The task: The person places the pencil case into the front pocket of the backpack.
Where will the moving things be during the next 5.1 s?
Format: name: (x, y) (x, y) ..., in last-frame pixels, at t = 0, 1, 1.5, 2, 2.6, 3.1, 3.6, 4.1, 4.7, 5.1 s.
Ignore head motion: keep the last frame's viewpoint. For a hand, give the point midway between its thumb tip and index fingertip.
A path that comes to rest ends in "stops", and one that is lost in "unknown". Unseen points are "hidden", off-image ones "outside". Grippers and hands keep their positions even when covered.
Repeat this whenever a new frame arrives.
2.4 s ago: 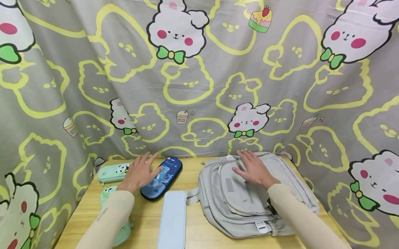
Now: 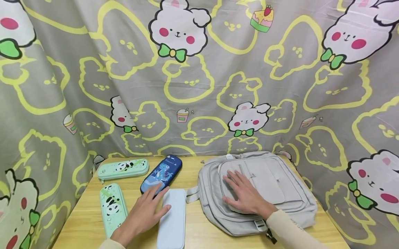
left hand: (169, 198) (178, 218) (178, 221) unknown
right hand: (225, 188) (222, 191) (223, 191) (223, 189) (225, 187) (226, 187) (229, 185) (233, 184) (239, 184) (249, 180)

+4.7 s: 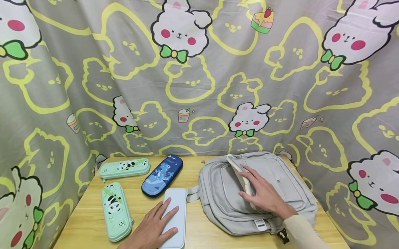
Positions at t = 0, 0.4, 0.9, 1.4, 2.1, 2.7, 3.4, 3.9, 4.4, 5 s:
right hand: (240, 184) (250, 180) (256, 178) (258, 180) (256, 180) stops

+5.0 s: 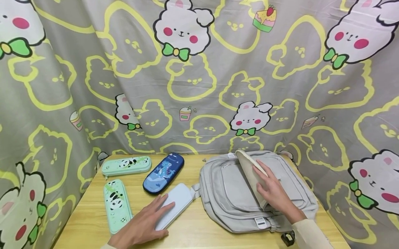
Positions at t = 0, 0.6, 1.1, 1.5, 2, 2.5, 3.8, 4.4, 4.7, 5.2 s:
pale blue pencil case: (172, 207) (170, 207) (168, 204) (173, 198) (179, 194) (193, 195) (227, 195) (234, 195) (233, 195) (230, 195)
left hand: (172, 219) (167, 219) (162, 213) (166, 208) (172, 203) (187, 204) (220, 203) (226, 201) (225, 201) (216, 201)

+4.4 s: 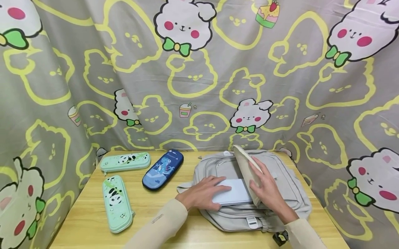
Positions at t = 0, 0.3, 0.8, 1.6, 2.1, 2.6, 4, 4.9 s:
pale blue pencil case: (233, 192) (233, 192) (229, 192) (234, 191) (238, 190) (241, 190) (239, 191) (245, 190)
left hand: (226, 198) (225, 198) (216, 198) (220, 196) (228, 194) (235, 195) (228, 192) (239, 191)

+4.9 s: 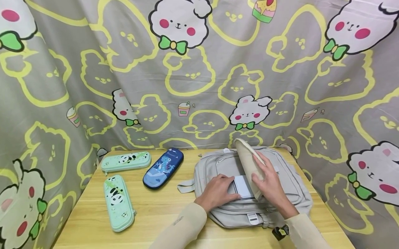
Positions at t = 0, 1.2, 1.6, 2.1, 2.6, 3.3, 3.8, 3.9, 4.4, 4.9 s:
pale blue pencil case: (244, 187) (247, 188) (244, 197) stops
left hand: (239, 188) (242, 187) (230, 185) (214, 183) (197, 179) (170, 175) (164, 174) (164, 174) (161, 175) (160, 174)

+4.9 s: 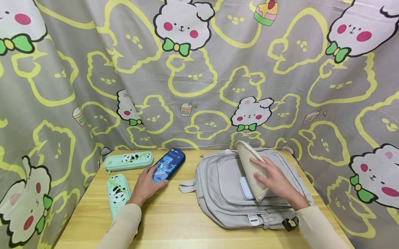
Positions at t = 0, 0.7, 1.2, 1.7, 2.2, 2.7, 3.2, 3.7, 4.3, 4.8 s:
dark blue cartoon pencil case: (167, 167) (172, 166) (178, 166) (186, 167) (198, 169) (209, 171) (219, 173) (222, 172) (221, 172) (217, 173)
gray backpack: (252, 188) (252, 189) (252, 189) (249, 191) (246, 192) stops
left hand: (162, 173) (165, 172) (170, 172) (178, 173) (190, 174) (200, 176) (210, 177) (214, 176) (215, 177) (211, 178)
right hand: (253, 167) (253, 167) (249, 168) (246, 170) (242, 171) (241, 172) (242, 172) (241, 172) (244, 171) (240, 167)

